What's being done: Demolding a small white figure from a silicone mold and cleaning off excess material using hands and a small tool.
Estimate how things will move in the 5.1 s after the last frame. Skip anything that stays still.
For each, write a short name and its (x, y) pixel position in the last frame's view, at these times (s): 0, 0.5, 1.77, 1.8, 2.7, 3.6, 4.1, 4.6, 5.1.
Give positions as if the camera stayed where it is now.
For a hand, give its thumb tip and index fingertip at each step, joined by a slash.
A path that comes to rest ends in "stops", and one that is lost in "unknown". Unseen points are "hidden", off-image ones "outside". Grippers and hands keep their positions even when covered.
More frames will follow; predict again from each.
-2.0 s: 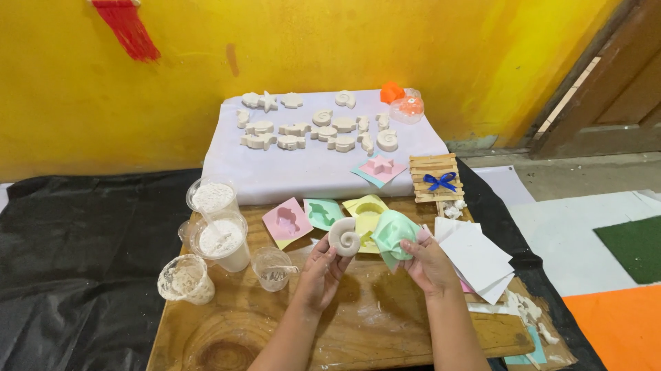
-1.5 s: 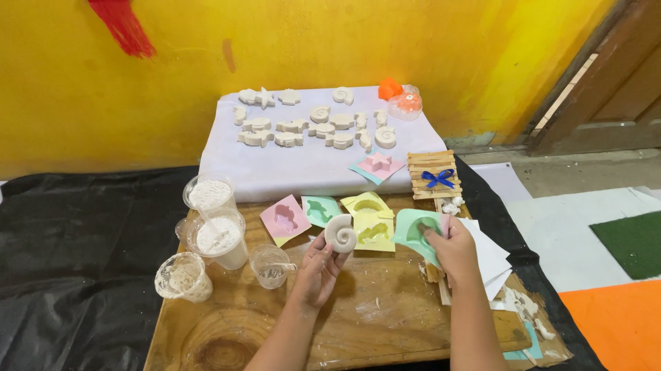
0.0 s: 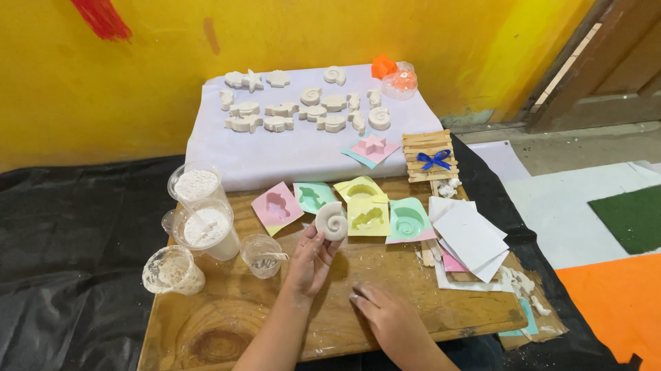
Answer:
white spiral shell figure: (332, 222) (332, 222) (347, 230) (347, 230) (336, 231) stops
bunch of wooden craft sticks: (427, 254) (427, 254) (427, 254) (427, 254) (427, 254) (427, 254) (427, 234) stops
left hand: (323, 232)/(327, 213) (324, 232)/(328, 212) (342, 242)/(335, 210) (343, 242)/(333, 209) (317, 233)/(333, 214) stops
right hand: (359, 309)/(352, 296) (382, 287)/(378, 265) (351, 242)/(357, 234) (351, 242)/(358, 234) (440, 257)/(439, 255) (414, 261)/(409, 238) (429, 262)/(431, 254) (428, 264)/(433, 272) (462, 263)/(460, 257)

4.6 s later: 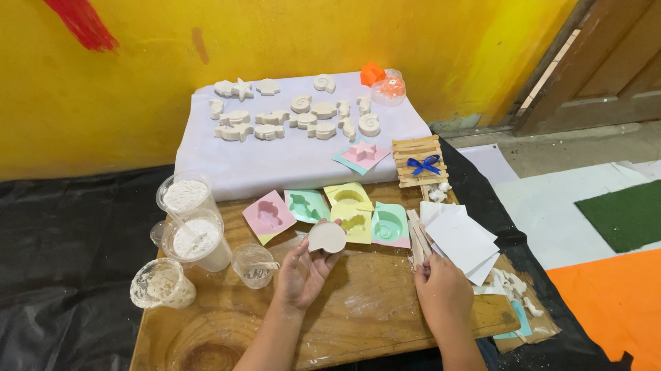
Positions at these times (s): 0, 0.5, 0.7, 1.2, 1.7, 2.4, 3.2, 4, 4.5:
small flat scraping tool: hidden hidden hidden hidden hidden hidden (431, 259) (355, 226) (346, 227)
left hand: (308, 241)/(323, 221) (309, 241)/(322, 221) (308, 240)/(323, 221) (309, 242)/(323, 221) (310, 242)/(324, 221) (308, 242)/(321, 221) (310, 242)/(323, 221) (314, 252)/(324, 220) (336, 258)/(331, 219)
right hand: (420, 268)/(425, 276) (454, 266)/(451, 260) (446, 261)/(456, 248) (479, 250)/(476, 246) (472, 252)/(468, 239) (442, 268)/(443, 259) (446, 273)/(445, 278) (372, 227)/(363, 235) (365, 230)/(358, 228)

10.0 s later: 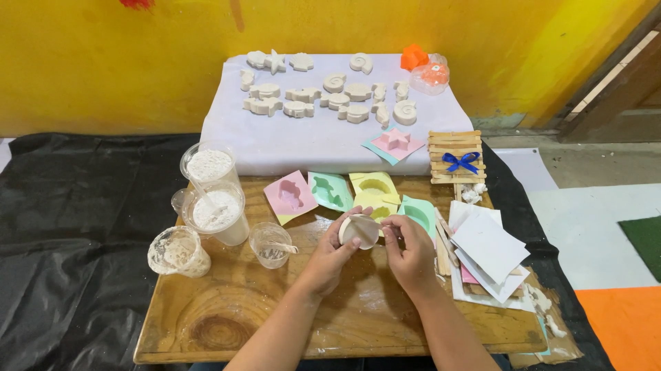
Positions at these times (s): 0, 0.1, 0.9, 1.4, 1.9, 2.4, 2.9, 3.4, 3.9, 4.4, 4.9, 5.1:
white spiral shell figure: (358, 231) (357, 230) (352, 227) (352, 224) (348, 223) (347, 223) (348, 220) (352, 227) (354, 230) (349, 226) stops
small flat scraping tool: (370, 227) (370, 226) (363, 221) (355, 225) (364, 218) (361, 219) (375, 212) (382, 216) (377, 226) (374, 236) (372, 228) (371, 227)
left hand: (363, 245)/(361, 208) (361, 241)/(360, 206) (359, 234)/(356, 205) (355, 232)/(352, 202) (353, 231)/(349, 201) (350, 229)/(346, 201) (346, 231)/(340, 199) (352, 241)/(352, 204) (354, 241)/(356, 205) (347, 237)/(350, 204) stops
right hand: (386, 226)/(382, 223) (377, 233)/(374, 225) (370, 242)/(370, 235) (363, 246)/(364, 243) (365, 243)/(369, 235) (364, 242)/(368, 236) (383, 234)/(382, 218) (400, 219)/(386, 217) (387, 224)/(387, 232) (382, 233)/(384, 242) (382, 228)/(383, 238) (384, 227)/(383, 237)

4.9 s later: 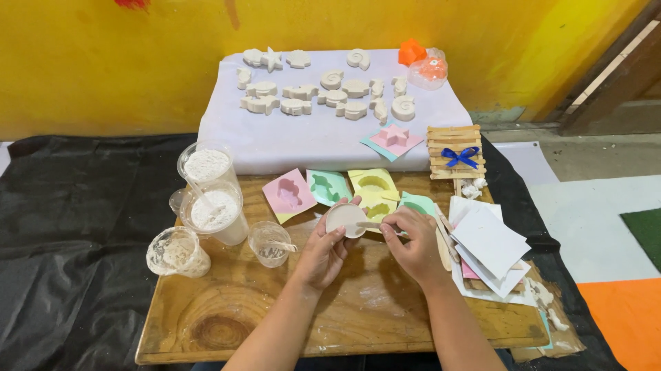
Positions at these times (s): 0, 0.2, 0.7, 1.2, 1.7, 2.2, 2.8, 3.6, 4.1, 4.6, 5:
small flat scraping tool: (371, 225) (370, 223) (366, 229) (362, 230) (363, 231) (356, 234) (362, 232) (358, 232) (361, 235) (373, 224) (375, 221)
left hand: (345, 230)/(346, 199) (345, 230)/(346, 199) (343, 228)/(343, 199) (340, 225)/(338, 197) (329, 219)/(337, 197) (323, 214)/(339, 197) (323, 215)/(337, 196) (325, 216)/(339, 197) (326, 216)/(340, 197) (323, 216)/(339, 196) (332, 220)/(350, 202)
right hand: (381, 224)/(382, 234) (383, 223)/(383, 233) (376, 228)/(377, 239) (375, 230)/(376, 240) (374, 231)/(377, 239) (367, 233)/(371, 240) (372, 233)/(382, 237) (369, 231)/(377, 237) (371, 233)/(379, 238) (383, 224)/(389, 230) (387, 220)/(391, 226)

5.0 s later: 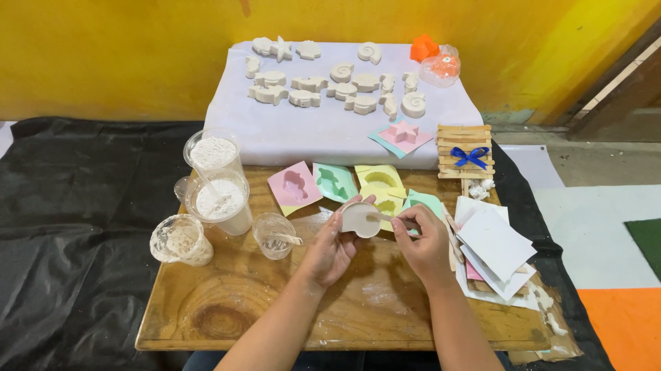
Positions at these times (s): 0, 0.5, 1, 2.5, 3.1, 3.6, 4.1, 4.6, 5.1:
white spiral shell figure: (362, 220) (372, 231) (370, 232) (366, 228) (376, 219) (374, 215) (377, 226) (374, 224) (366, 218)
small flat scraping tool: (382, 217) (379, 217) (381, 225) (397, 228) hidden hidden hidden hidden hidden
left hand: (338, 215)/(358, 198) (354, 218)/(376, 205) (344, 213)/(377, 207) (345, 217)/(368, 202) (356, 216)/(368, 194) (356, 219)/(369, 206) (367, 230)/(369, 215) (366, 230)/(366, 211) (355, 223)/(363, 204)
right hand: (395, 217)/(399, 224) (391, 218)/(395, 225) (387, 220)/(393, 227) (390, 235)/(384, 217) (385, 228)/(393, 204) (372, 230)/(374, 220) (393, 219)/(388, 201) (390, 235)/(382, 201) (377, 256)/(377, 214)

